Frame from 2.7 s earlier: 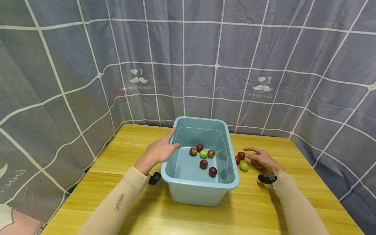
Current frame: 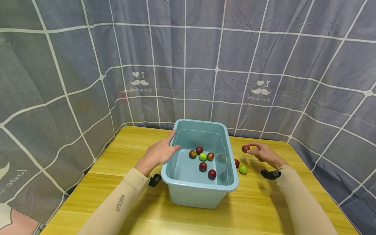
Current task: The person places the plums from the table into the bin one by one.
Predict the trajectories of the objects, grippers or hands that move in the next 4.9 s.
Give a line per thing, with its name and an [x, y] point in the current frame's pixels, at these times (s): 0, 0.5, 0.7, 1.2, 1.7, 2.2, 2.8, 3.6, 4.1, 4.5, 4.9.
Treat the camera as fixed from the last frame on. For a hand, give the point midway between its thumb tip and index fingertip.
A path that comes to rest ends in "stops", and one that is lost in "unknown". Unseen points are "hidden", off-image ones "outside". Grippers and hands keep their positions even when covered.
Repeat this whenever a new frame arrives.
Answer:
dark red plum: [246, 149] [245, 142] [244, 140] [242, 135] [234, 130] [221, 132] [214, 138] [210, 146] [212, 165] stops
right hand: [244, 149] [244, 143] [244, 141] [240, 135] [233, 130] [220, 132] [211, 139] [208, 144] [212, 140] [225, 136] [235, 138]

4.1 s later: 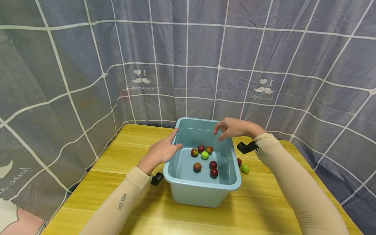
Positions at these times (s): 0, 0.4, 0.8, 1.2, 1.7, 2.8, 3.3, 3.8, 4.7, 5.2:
right hand: [214, 139] [227, 135] [237, 138] [244, 144] [245, 152] [246, 165] [244, 167] [244, 168] [246, 168] [248, 164]

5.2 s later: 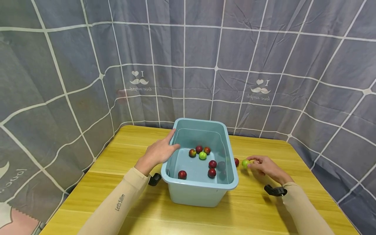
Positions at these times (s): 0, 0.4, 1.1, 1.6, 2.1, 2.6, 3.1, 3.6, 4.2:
green plum: [246, 163] [247, 159] [246, 151] [243, 146] [239, 139] [232, 134] [221, 130] [209, 131] [202, 138]
right hand: [245, 164] [246, 159] [246, 151] [243, 146] [239, 139] [231, 134] [220, 130] [207, 132] [200, 139]

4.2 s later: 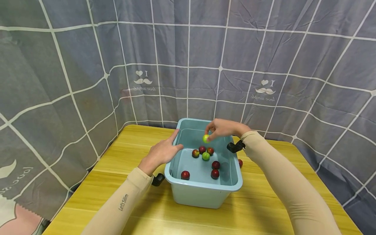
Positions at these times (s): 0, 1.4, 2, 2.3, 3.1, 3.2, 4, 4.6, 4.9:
green plum: [207, 138] [204, 164] stops
right hand: [204, 140] [228, 137] [240, 142] [242, 147] [242, 155] [241, 156] [238, 161] stops

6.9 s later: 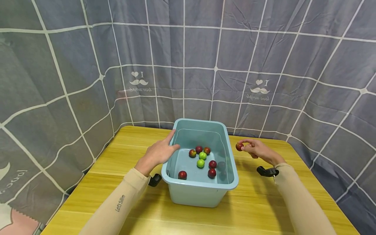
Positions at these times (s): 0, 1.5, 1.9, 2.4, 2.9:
red plum: [240, 146] [219, 131] [211, 138] [206, 148] [203, 167]
right hand: [238, 147] [217, 131] [208, 139] [203, 150] [202, 152]

